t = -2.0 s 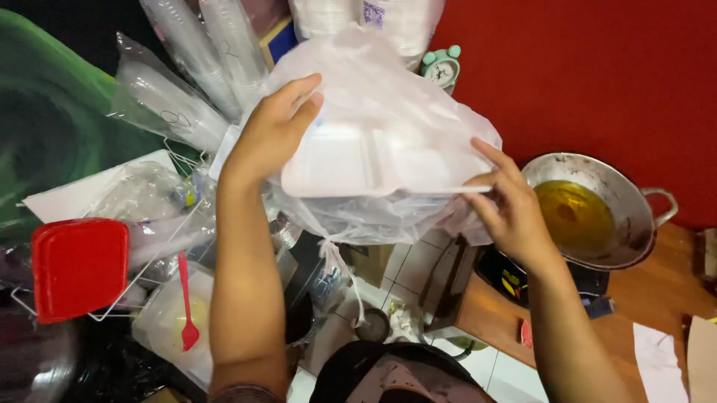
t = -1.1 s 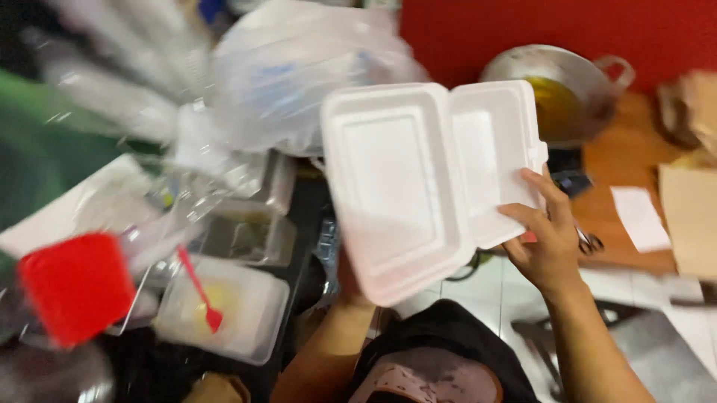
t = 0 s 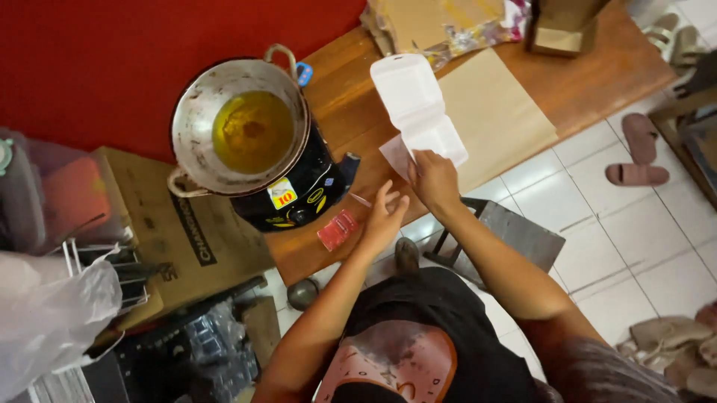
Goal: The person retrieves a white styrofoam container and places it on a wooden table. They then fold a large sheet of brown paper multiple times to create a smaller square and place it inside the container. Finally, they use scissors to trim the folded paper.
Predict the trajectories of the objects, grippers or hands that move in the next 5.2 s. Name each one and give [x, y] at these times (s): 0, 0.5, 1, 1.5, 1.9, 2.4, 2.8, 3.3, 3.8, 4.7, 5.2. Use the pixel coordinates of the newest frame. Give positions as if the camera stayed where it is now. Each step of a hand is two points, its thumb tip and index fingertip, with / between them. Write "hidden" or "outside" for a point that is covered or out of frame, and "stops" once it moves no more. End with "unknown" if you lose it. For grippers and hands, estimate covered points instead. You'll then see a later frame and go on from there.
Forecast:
large white styrofoam clamshell container: [419, 114] [361, 89] [361, 100] stops
left hand: [407, 198]/[389, 182] [388, 209]/[384, 206] [307, 231]/[304, 222] [72, 400]/[45, 397] outside outside outside unknown
right hand: [410, 163]/[411, 158] [350, 129]/[351, 115] [318, 205]/[307, 203] [105, 387]/[55, 370] outside outside unknown

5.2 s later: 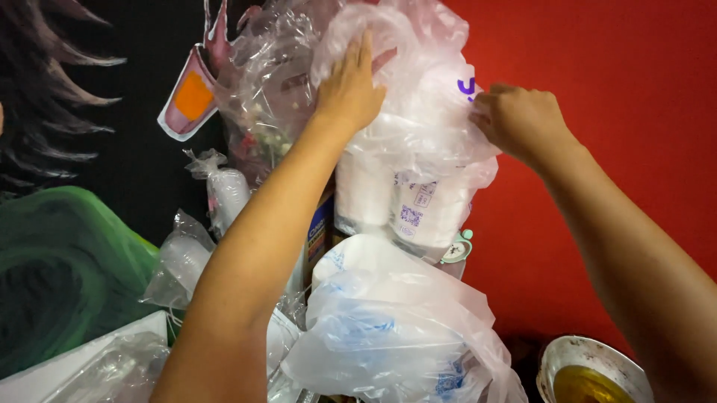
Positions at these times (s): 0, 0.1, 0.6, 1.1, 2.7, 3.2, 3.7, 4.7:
small white styrofoam clamshell container: hidden hidden hidden hidden hidden [512, 175] [560, 322] outside
translucent plastic bag with purple print: [406, 129] [409, 129] [427, 133] [442, 131] [465, 139] [558, 166] [558, 166] hidden
left hand: [386, 85]/[364, 29] [397, 101]/[386, 66] [463, 125]/[480, 127] [447, 129]/[441, 80] [448, 126]/[445, 116] [460, 120]/[486, 139] [548, 312]/[536, 275] outside
right hand: [476, 114]/[492, 120] [478, 118]/[488, 112] [464, 83]/[470, 87] [547, 52]/[535, 44] unknown

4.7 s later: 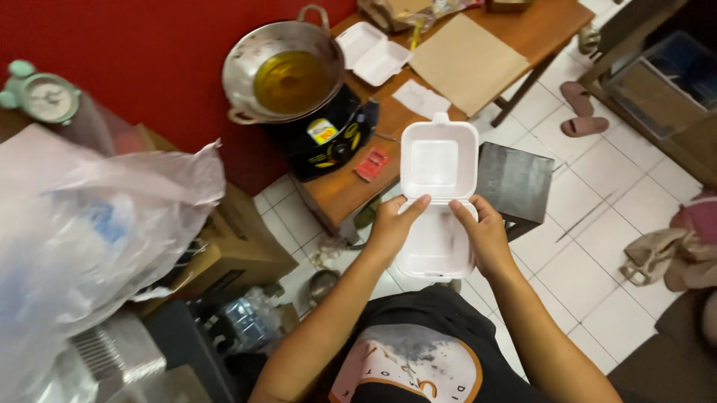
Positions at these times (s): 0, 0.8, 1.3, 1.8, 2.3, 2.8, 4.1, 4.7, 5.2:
small white styrofoam clamshell container: [438, 199] [453, 154] [444, 119] [427, 107] [421, 91] [418, 103] [419, 79] [436, 76] [455, 60]
sheet of brown paper: [468, 64] [468, 64] [468, 64] [468, 64] [468, 64] [468, 64] [467, 68] [488, 33] [492, 36]
left hand: [434, 191]/[431, 202] [453, 146]/[445, 156] [429, 116]/[423, 128] [415, 111]/[410, 117] [411, 100]/[404, 106] [411, 123]/[403, 124] [441, 97]/[414, 109] [443, 107]/[428, 103] [455, 94]/[440, 90]
right hand: [453, 200]/[454, 203] [488, 168]/[485, 162] [476, 130]/[477, 129] [460, 115]/[458, 116] [451, 93]/[450, 92] [446, 108]/[444, 107] [435, 45]/[432, 40] outside unknown

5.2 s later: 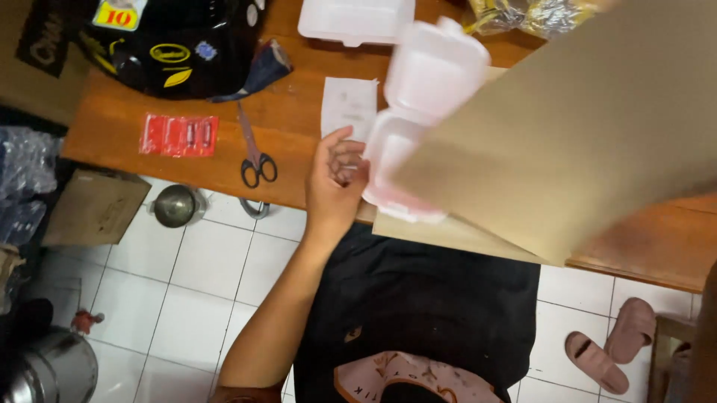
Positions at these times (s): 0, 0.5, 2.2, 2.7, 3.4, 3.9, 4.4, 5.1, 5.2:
small white styrofoam clamshell container: [423, 112] [463, 118] [433, 116] [436, 108] [419, 182] [419, 183] [422, 185] stops
sheet of brown paper: [555, 149] [575, 163] hidden [521, 157] [511, 145] [513, 144] [519, 147] [515, 146] [511, 143]
left hand: [365, 165]/[346, 131] [411, 139]/[410, 128] [410, 145]/[411, 148] [405, 155]/[395, 164] [394, 152]/[389, 154] stops

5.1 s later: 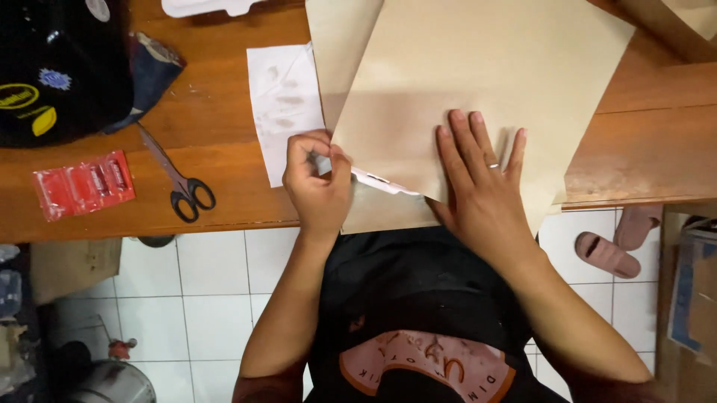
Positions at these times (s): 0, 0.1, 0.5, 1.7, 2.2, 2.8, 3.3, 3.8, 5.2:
small white styrofoam clamshell container: [379, 182] [377, 181] [318, 203] [221, 125] stops
sheet of brown paper: [476, 90] [472, 87] [415, 91] [455, 108] [442, 106] [448, 108] [442, 100] [438, 98] [435, 100]
left hand: [334, 148]/[329, 156] [331, 149]/[326, 156] [262, 187]/[260, 197] [169, 181]/[151, 167] [353, 186]/[344, 177] [336, 106]/[326, 99] [332, 91]/[322, 93] [347, 83]/[314, 69] [453, 132]/[453, 86]
right hand: [431, 196]/[441, 128] [431, 195]/[437, 124] [392, 198]/[358, 135] [492, 202]/[477, 180] [565, 213]/[547, 152] [546, 123]/[560, 125] [546, 111]/[542, 92] [543, 115]/[543, 88] [462, 103]/[449, 68]

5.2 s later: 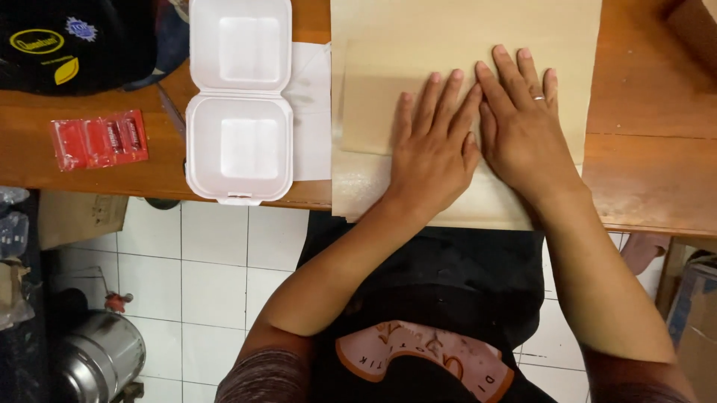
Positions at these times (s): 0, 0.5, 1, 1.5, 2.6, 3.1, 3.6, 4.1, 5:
sheet of brown paper: [459, 98] [463, 98] [466, 103] [460, 57] [489, 116] [481, 126] [495, 158] [482, 155] [478, 126]
left hand: [473, 135]/[480, 86] [405, 120]/[366, 74] [404, 121]/[366, 74] [409, 109]/[369, 64] [432, 139]/[439, 126] [420, 133]/[411, 144] [392, 134]/[426, 129] [435, 139]/[430, 107] [448, 161]/[440, 134]
right hand: [487, 106]/[479, 67] [486, 70]/[497, 21] [478, 81]/[505, 51] [566, 48]/[576, 36] [564, 55]/[557, 69] [515, 115]/[517, 97] [553, 90]/[523, 68] [519, 111]/[537, 48] [516, 121]/[521, 113]

